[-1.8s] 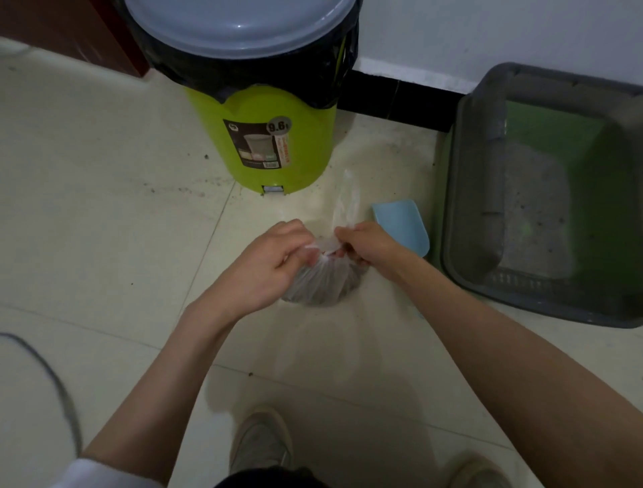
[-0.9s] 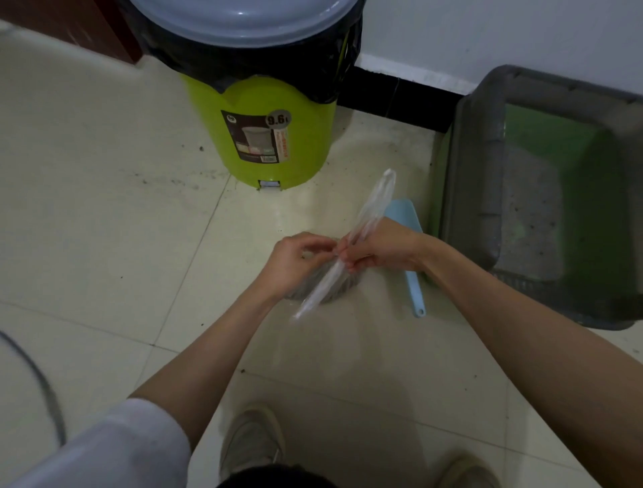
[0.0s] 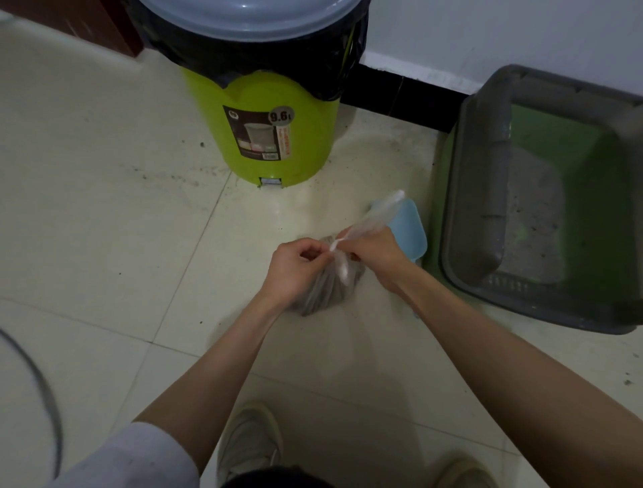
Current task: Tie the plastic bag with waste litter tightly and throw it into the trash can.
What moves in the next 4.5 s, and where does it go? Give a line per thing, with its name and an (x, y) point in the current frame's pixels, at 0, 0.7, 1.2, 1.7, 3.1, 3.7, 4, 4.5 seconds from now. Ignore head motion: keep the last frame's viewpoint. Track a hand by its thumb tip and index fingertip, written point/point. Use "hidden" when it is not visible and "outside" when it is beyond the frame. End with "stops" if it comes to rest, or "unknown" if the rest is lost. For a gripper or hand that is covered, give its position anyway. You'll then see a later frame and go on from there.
clear plastic bag of waste litter: (325, 284) (324, 288) (326, 281) (324, 277) outside (286, 0) (319, 8) hidden
gray trash can lid: (251, 14) (251, 14) (251, 14) (251, 14) outside outside outside (245, 9)
left hand: (331, 253)/(332, 253) (333, 252)/(336, 262) (317, 254)/(316, 263) (300, 246)/(304, 244) outside outside outside (256, 69)/(237, 9)
right hand: (336, 247)/(337, 243) (340, 244)/(335, 241) (365, 238)/(367, 247) (343, 225)/(348, 232) unknown

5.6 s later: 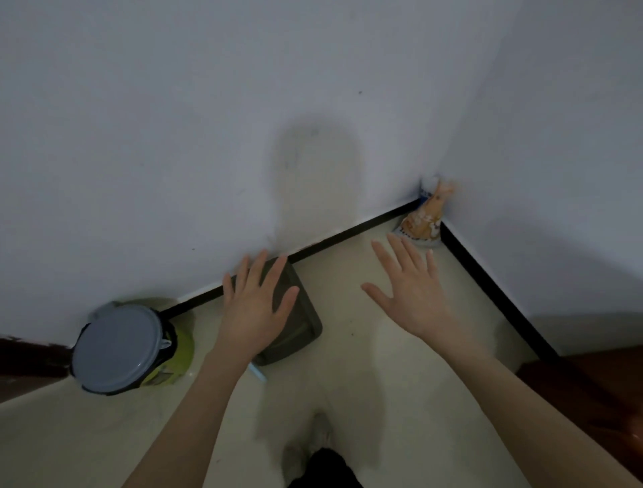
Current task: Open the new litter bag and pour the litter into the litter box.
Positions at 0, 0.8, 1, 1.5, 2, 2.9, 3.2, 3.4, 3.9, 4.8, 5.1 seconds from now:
orange, white and blue cat litter bag: (425, 219) (425, 219) (425, 219) (425, 219) (424, 214) (424, 243) (413, 251) (408, 254) (392, 294) (330, 361) (315, 373)
left hand: (291, 288)/(279, 255) (503, 236)/(467, 211) (501, 217)/(468, 200) (443, 179)/(426, 173) (429, 193)/(415, 193) (447, 239)/(419, 223) (428, 235)/(420, 238) (412, 240)/(414, 239) (388, 274)/(389, 284) (320, 356)/(322, 361) (304, 367)/(306, 374)
right hand: (360, 279)/(373, 234) (559, 237)/(564, 202) (547, 211)/(549, 183) (468, 185)/(469, 172) (437, 195)/(438, 192) (439, 207)/(444, 209) (434, 211)/(439, 214) (427, 210)/(432, 212) (396, 242)/(401, 244) (323, 336)/(326, 337) (306, 350)/(307, 355)

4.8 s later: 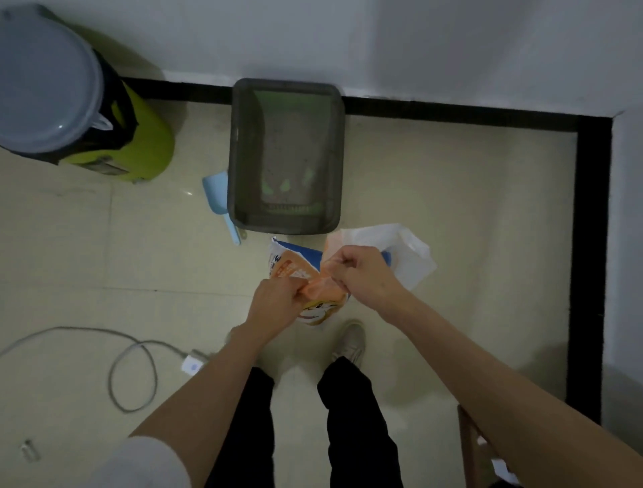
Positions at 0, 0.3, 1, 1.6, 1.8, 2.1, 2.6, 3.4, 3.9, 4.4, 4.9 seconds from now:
orange, white and blue cat litter bag: (321, 282) (294, 281) (289, 268) (289, 251) (290, 255) (288, 253) (284, 252) (277, 226) (274, 223) (264, 220) (255, 218)
left hand: (307, 283)/(307, 287) (278, 278)/(276, 286) (275, 276)/(267, 274) (264, 273)/(260, 273) (262, 292)/(265, 280) (264, 277)/(259, 279) (248, 278)/(249, 286) (239, 237)/(239, 234) (261, 280)/(257, 258) (259, 275)/(251, 271) (224, 258)/(218, 269)
right hand: (328, 264)/(330, 273) (288, 262)/(286, 271) (320, 268)/(316, 271) (268, 292)/(297, 264) (276, 288)/(297, 269) (295, 282)/(291, 287) (300, 293)/(297, 287) (268, 278)/(266, 275) (267, 261)/(263, 262) (257, 252)/(253, 256) (299, 257)/(298, 257)

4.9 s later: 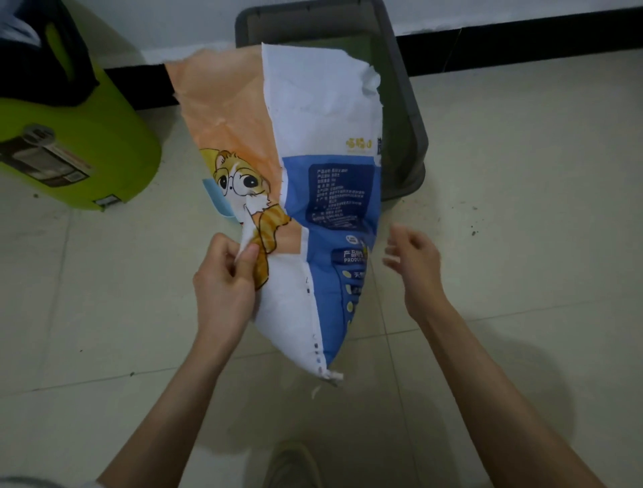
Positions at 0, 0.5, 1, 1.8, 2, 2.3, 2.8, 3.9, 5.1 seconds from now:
orange, white and blue cat litter bag: (289, 201) (310, 203) (297, 200) (291, 202) (290, 203) (293, 204) (297, 183) (321, 252) (333, 209)
left hand: (253, 241)/(243, 265) (280, 257)/(273, 269) (247, 244)/(262, 238) (231, 230)/(249, 231) (237, 240)/(253, 242) (228, 250)/(255, 255) (232, 222)/(254, 229) (280, 281)/(300, 287) (285, 251)/(314, 256)
right hand: (391, 222)/(385, 229) (363, 235)/(355, 240) (362, 234)/(352, 236) (365, 235)/(343, 241) (367, 240)/(345, 247) (370, 242)/(350, 252) (405, 208)/(388, 235) (407, 263)/(384, 294) (429, 233)/(407, 257)

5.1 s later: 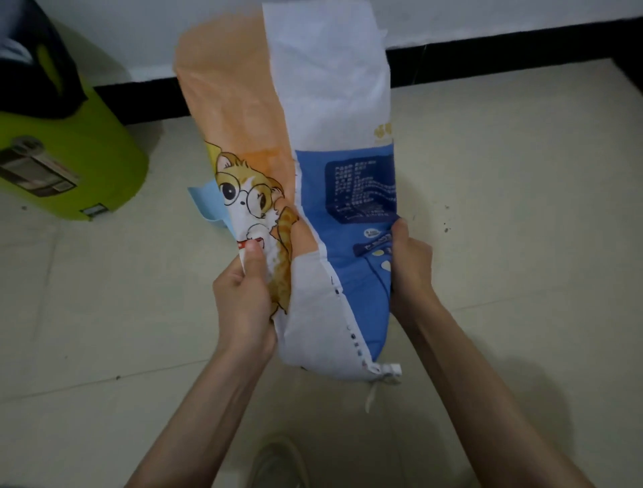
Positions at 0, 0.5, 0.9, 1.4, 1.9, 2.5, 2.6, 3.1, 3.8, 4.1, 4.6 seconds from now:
orange, white and blue cat litter bag: (303, 201) (294, 130) (302, 156) (311, 186) (316, 201) (314, 215) (317, 218) (308, 193) (318, 213) (319, 207) (321, 218)
left hand: (259, 240)/(286, 243) (246, 146)/(264, 155) (258, 147)/(276, 157) (267, 173)/(283, 176) (272, 166)/(281, 167) (275, 176)/(282, 183) (280, 171)/(285, 179) (276, 147)/(279, 162) (300, 146)/(298, 146) (293, 150)/(297, 154) (298, 155)/(303, 160)
right hand: (394, 222)/(374, 245) (373, 150)/(366, 173) (370, 154)/(350, 175) (364, 168)/(348, 182) (356, 175)/(356, 181) (352, 183)/(353, 195) (353, 178)/(364, 201) (328, 124)/(339, 135) (309, 143)/(314, 152) (315, 159)/(316, 164) (320, 149)/(325, 156)

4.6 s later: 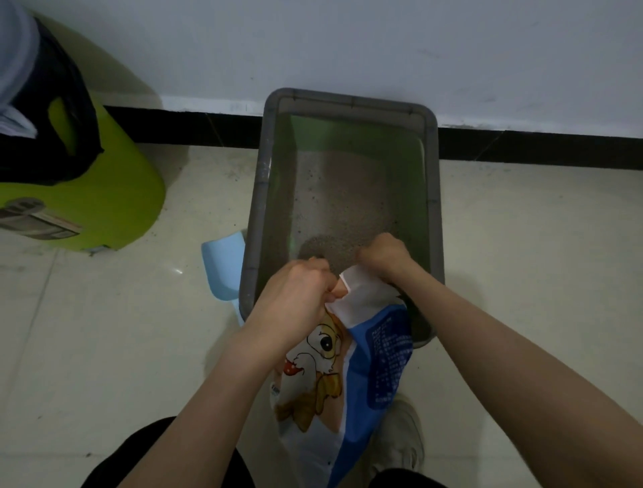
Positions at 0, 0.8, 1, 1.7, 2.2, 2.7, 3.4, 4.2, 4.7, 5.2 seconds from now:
orange, white and blue cat litter bag: (342, 362) (341, 356) (336, 355) (336, 356) (317, 401) (316, 390) (325, 387) (323, 421) (318, 419) (330, 420)
left hand: (332, 289)/(337, 292) (320, 270)/(330, 273) (317, 269)/(331, 269) (305, 283)/(317, 275) (293, 326)/(299, 324) (287, 271)/(278, 261) (271, 253)/(277, 263) (243, 297)/(260, 301) (235, 326)/(248, 339) (253, 326)/(256, 337)
right hand: (357, 253)/(361, 266) (379, 235)/(379, 245) (370, 246)/(373, 256) (405, 242)/(388, 245) (414, 275)/(395, 277) (416, 289)/(393, 291) (419, 296)/(402, 302) (426, 327)/(431, 341) (418, 300)/(436, 304) (432, 316)/(428, 319)

